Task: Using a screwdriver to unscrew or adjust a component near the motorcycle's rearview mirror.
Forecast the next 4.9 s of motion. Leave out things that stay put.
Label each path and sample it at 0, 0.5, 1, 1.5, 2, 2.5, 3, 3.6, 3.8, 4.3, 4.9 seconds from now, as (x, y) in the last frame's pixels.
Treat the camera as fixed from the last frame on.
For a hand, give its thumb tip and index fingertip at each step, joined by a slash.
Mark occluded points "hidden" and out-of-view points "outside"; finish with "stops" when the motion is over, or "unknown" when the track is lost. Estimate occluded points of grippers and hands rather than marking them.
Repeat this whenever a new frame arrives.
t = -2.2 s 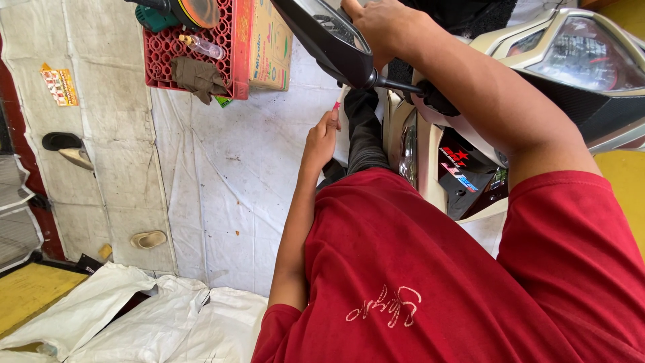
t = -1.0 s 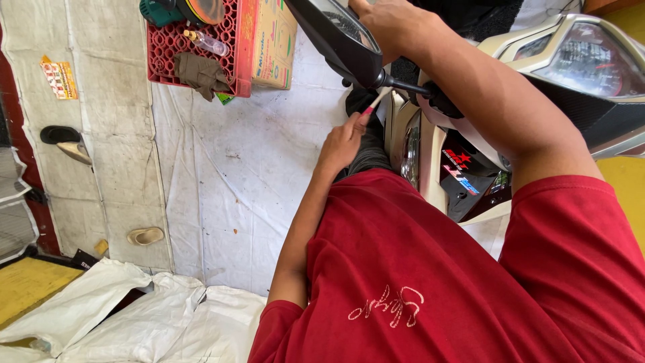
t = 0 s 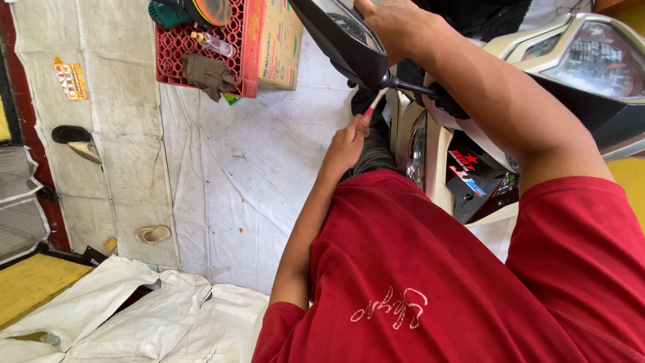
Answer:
pink and white toothbrush-like tool: (369, 112) (383, 114) (381, 113) (374, 113) (387, 119) (374, 113) (366, 112) (380, 115) (359, 110) stops
left hand: (365, 116)/(366, 127) (373, 120)/(373, 130) (376, 122)/(374, 125) (374, 120)/(372, 130) (377, 124)/(376, 133) (374, 120)/(373, 129) (365, 119)/(368, 125) (375, 121)/(373, 127) (361, 116)/(360, 124) (353, 116)/(354, 124) (354, 115)/(356, 125)
right hand: (369, 71)/(362, 27) (369, 74)/(366, 35) (377, 69)/(369, 35) (389, 77)/(371, 42) (387, 75)/(371, 41) (384, 73)/(375, 38) (382, 69)/(379, 40) (379, 67)/(374, 40) (373, 67)/(373, 36) (376, 71)/(367, 32) (375, 73)/(367, 29)

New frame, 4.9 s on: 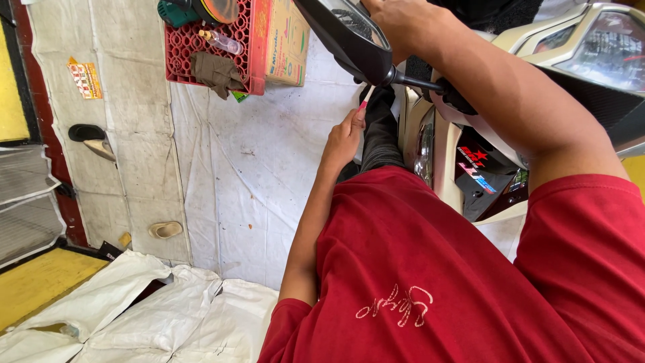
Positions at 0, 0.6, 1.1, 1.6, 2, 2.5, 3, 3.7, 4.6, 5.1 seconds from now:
pink and white toothbrush-like tool: (363, 105) (351, 105) (359, 106) (363, 106) (359, 105) (364, 107) (362, 110) (373, 110) (387, 113) (381, 111)
left hand: (358, 111)/(361, 122) (349, 109)/(354, 125) (354, 112)/(359, 127) (357, 111)/(362, 127) (355, 111)/(358, 127) (361, 112)/(364, 128) (362, 115)/(365, 125) (366, 115)/(369, 127) (379, 118)/(380, 124) (381, 116)/(380, 125)
right hand: (379, 68)/(371, 23) (400, 75)/(376, 24) (401, 75)/(379, 20) (403, 78)/(380, 28) (398, 77)/(378, 23) (401, 77)/(383, 31) (399, 63)/(383, 37) (371, 60)/(374, 38) (370, 60)/(374, 41) (370, 55)/(366, 43)

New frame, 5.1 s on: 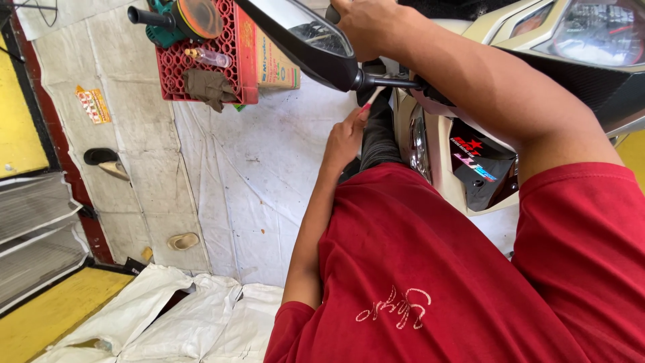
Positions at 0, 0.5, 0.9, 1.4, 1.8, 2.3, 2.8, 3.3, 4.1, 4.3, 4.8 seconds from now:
pink and white toothbrush-like tool: (367, 106) (361, 104) (357, 105) (358, 107) (358, 104) (375, 109) (370, 106) (367, 105) (341, 105) (333, 104) (333, 105)
left hand: (367, 111)/(368, 120) (361, 113)/(365, 116) (360, 112)/(362, 113) (357, 112)/(359, 111) (358, 111)/(359, 112) (366, 113)/(368, 114) (363, 114)/(367, 116) (364, 112)/(366, 121) (337, 110)/(344, 124) (334, 108)/(340, 121) (330, 110)/(337, 123)

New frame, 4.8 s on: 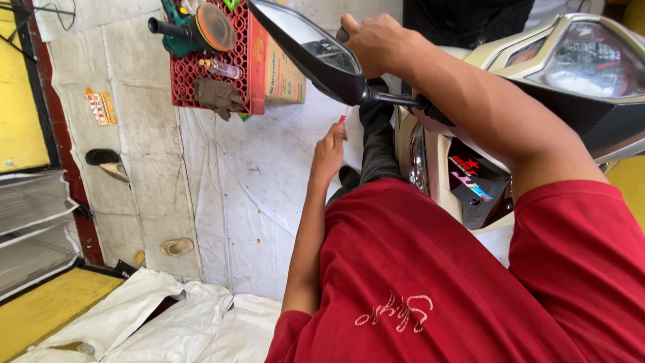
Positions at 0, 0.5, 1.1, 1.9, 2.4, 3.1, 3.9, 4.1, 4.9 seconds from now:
pink and white toothbrush-like tool: (342, 119) (355, 120) (368, 121) (366, 121) (378, 123) (365, 121) (376, 121) (374, 122) (376, 127)
left hand: (339, 124)/(344, 136) (350, 124)/(354, 137) (363, 128)/(366, 137) (360, 127)/(366, 140) (370, 128)/(376, 143) (359, 127)/(366, 142) (368, 129)/(376, 144) (373, 129)/(377, 142) (371, 130)/(375, 137)
right hand: (361, 69)/(355, 59) (360, 67)/(354, 58) (357, 71)/(347, 56) (358, 67)/(343, 55) (357, 65)/(343, 55) (365, 67)/(346, 56) stops

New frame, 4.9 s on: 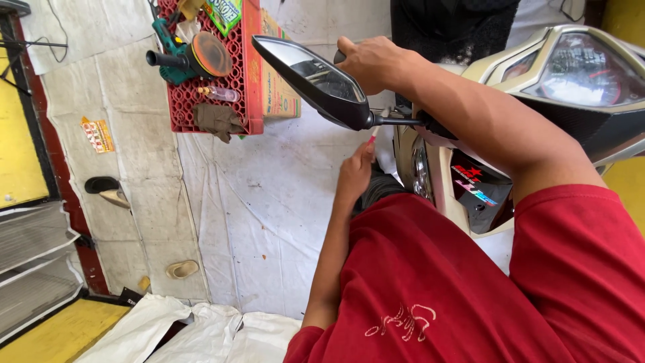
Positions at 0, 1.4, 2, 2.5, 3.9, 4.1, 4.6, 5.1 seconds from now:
pink and white toothbrush-like tool: (372, 139) (349, 132) (354, 136) (349, 133) (356, 139) (341, 139) (342, 138) (352, 141)
left hand: (367, 143)/(372, 149) (347, 139)/(348, 154) (351, 143)/(353, 147) (344, 141)/(346, 148) (351, 146)/(350, 153) (340, 146)/(341, 150) (340, 149)/(345, 147) (347, 149)/(347, 144)
right hand: (355, 81)/(339, 74) (356, 95)/(357, 69) (353, 84)/(341, 71) (349, 84)/(328, 64) (343, 80)/(324, 62) (347, 78)/(329, 58) (348, 72)/(319, 56) (347, 71)/(310, 52)

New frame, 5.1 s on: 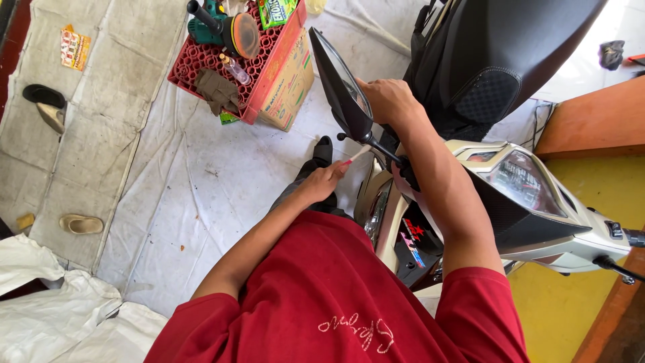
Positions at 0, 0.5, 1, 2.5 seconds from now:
right hand: (377, 103)/(356, 74) (374, 104)/(354, 74) (377, 99)/(364, 76) (363, 200)/(358, 196)

